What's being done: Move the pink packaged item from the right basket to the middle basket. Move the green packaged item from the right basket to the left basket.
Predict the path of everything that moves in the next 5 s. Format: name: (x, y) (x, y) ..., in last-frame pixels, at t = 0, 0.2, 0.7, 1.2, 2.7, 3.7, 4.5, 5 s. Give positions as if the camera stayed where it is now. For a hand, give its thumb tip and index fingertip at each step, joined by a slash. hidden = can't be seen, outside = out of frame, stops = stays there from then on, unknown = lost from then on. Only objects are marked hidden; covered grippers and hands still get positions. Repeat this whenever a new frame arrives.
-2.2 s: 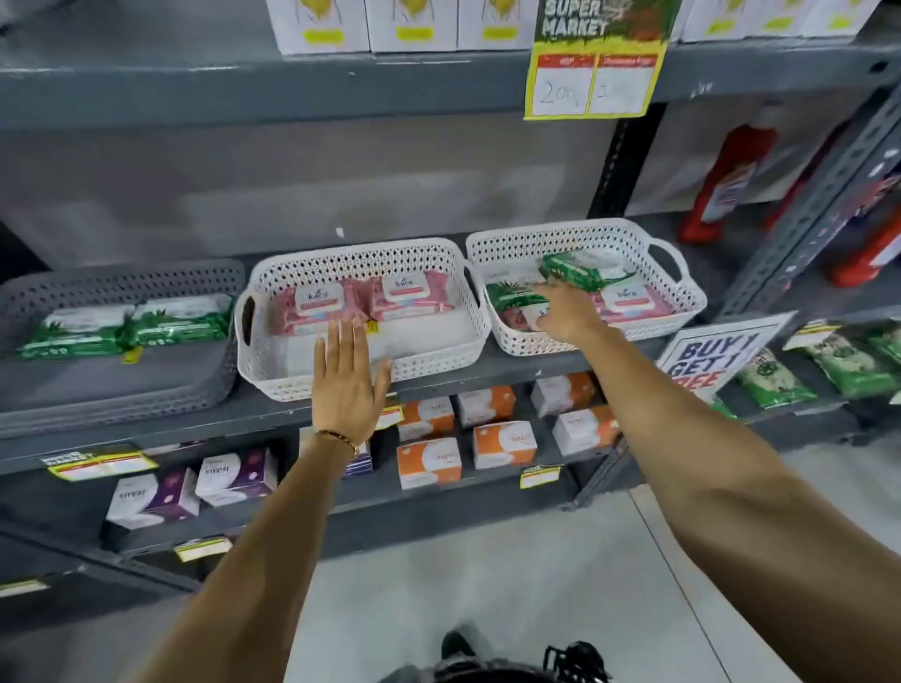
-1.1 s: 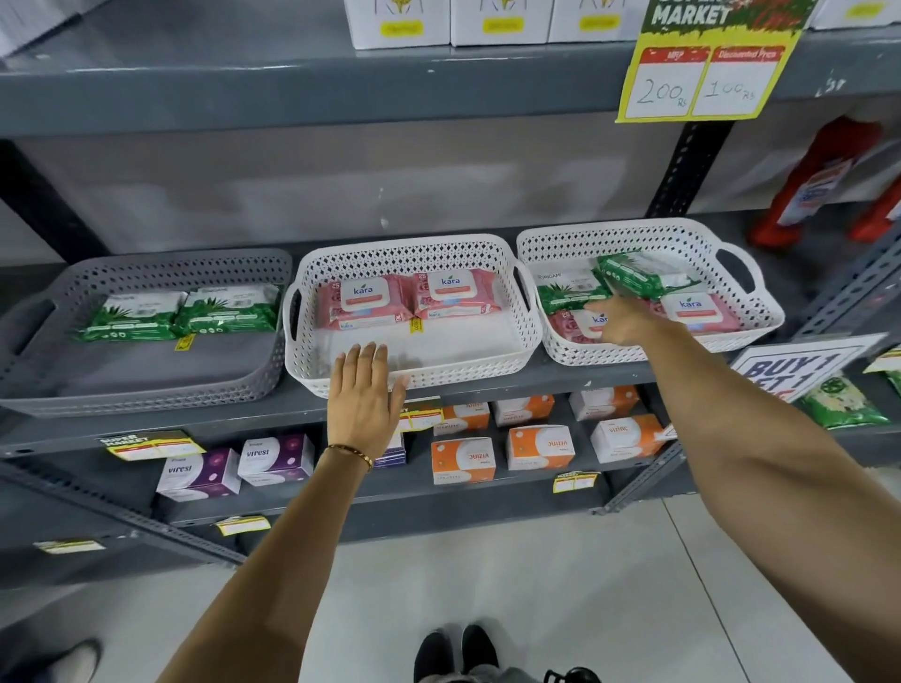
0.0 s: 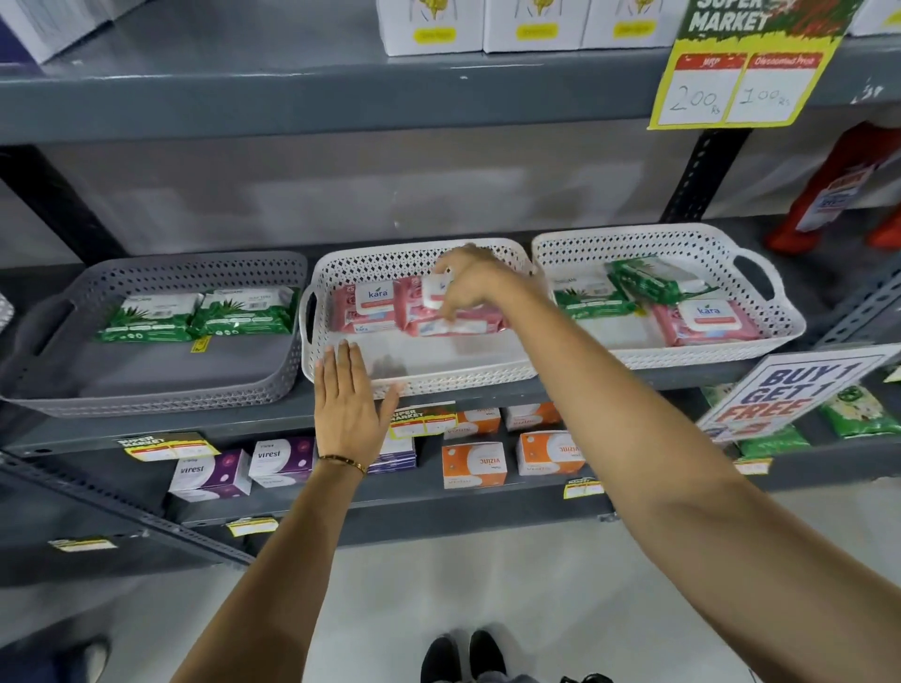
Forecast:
pink Kara wipes pack: (445, 306) (403, 336) (385, 350) stops
pink Kara wipes pack: (707, 320) (707, 320) (707, 320) (719, 320) (514, 311) (481, 339) stops
green aloe wipes pack: (591, 296) (591, 296) (591, 296) (591, 296) (591, 296) (591, 296) (585, 294) (597, 271)
left hand: (401, 376)/(349, 352) (395, 378)/(347, 355) (435, 383)/(395, 357) (576, 368)/(541, 339) (419, 387)/(404, 357) (519, 358)/(486, 327) (556, 339)/(527, 336) (517, 360)/(486, 341)
right hand: (445, 323)/(437, 275) (398, 355)/(388, 303) (451, 302)/(447, 288) (679, 314)/(678, 301) (520, 335)/(525, 282) (613, 310)/(597, 280) (598, 313)/(576, 269) (610, 294)/(613, 246)

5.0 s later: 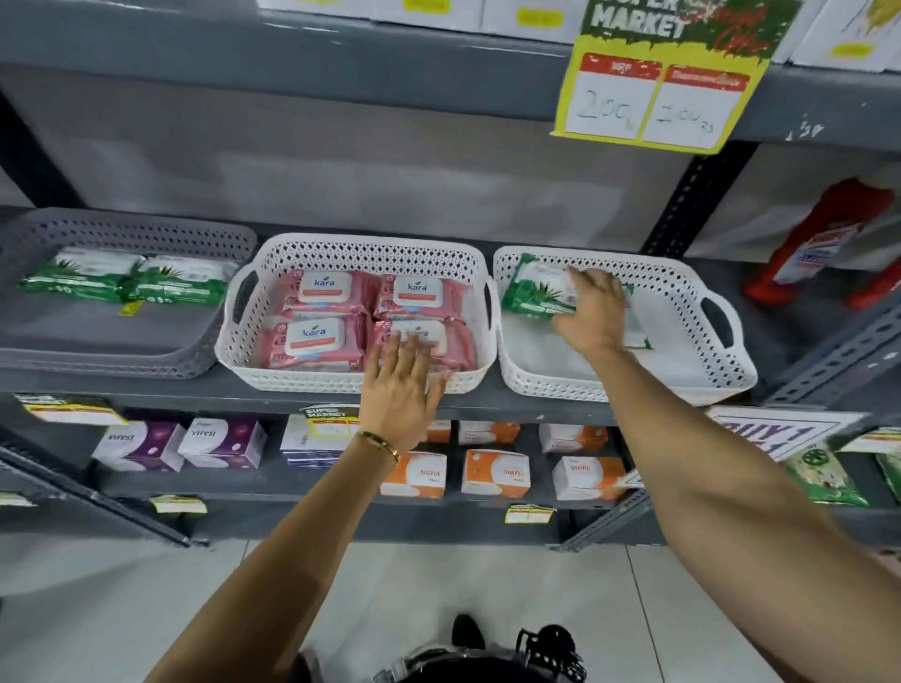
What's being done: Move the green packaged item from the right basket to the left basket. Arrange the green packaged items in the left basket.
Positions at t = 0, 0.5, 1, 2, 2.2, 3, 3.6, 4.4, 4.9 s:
green aloe wipes pack: (545, 290) (339, 269) (85, 292) (67, 321) stops
green aloe wipes pack: (626, 313) (626, 313) (626, 313) (626, 313) (626, 313) (607, 309) (605, 307) (318, 227) (194, 327)
left hand: (441, 370)/(419, 347) (208, 360)/(191, 324) outside (160, 358)/(157, 323) (253, 353)/(241, 317) (328, 353)/(301, 341) (329, 355)/(303, 342) (93, 354)/(126, 319) outside/(31, 314)
right hand: (561, 317)/(571, 268) (367, 305)/(401, 251) (118, 319)/(129, 261) (254, 268)/(258, 235) (398, 287)/(403, 259) (581, 326)/(633, 310) (601, 336)/(626, 319) (298, 276)/(315, 236) (193, 340)/(179, 308)

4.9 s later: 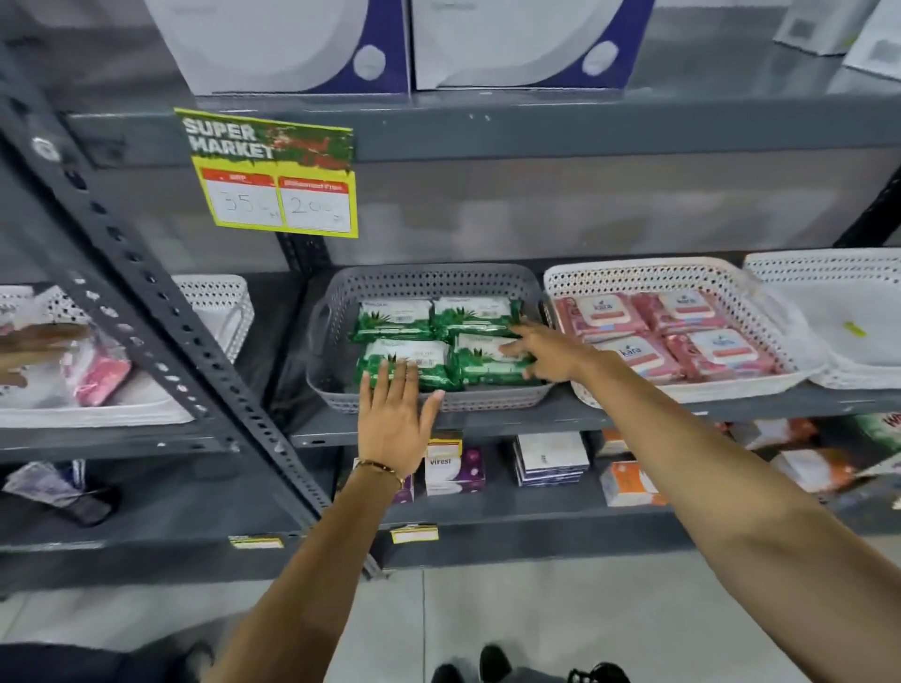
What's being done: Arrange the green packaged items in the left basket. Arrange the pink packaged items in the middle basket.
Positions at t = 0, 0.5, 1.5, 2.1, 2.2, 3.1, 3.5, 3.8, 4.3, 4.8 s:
pink Kara wipes pack: (721, 352) (721, 352) (721, 352) (721, 352) (721, 352) (721, 352) (721, 352) (721, 352) (715, 354) (703, 352)
left hand: (441, 393)/(410, 361) (436, 364)/(387, 323) (424, 364)/(391, 322) (418, 361)/(400, 327) (417, 361)/(400, 326) (426, 331)/(406, 302) (432, 307)/(411, 284) (560, 299)/(533, 261) (638, 386)/(640, 317) (623, 380)/(622, 315)
right hand: (529, 370)/(499, 343) (501, 357)/(526, 317) (501, 354)/(513, 333) (500, 355)/(505, 342) (501, 358)/(506, 348) (440, 334)/(456, 304) (471, 300)/(481, 275) (608, 297)/(612, 272) (703, 370)/(694, 310) (694, 372)/(700, 306)

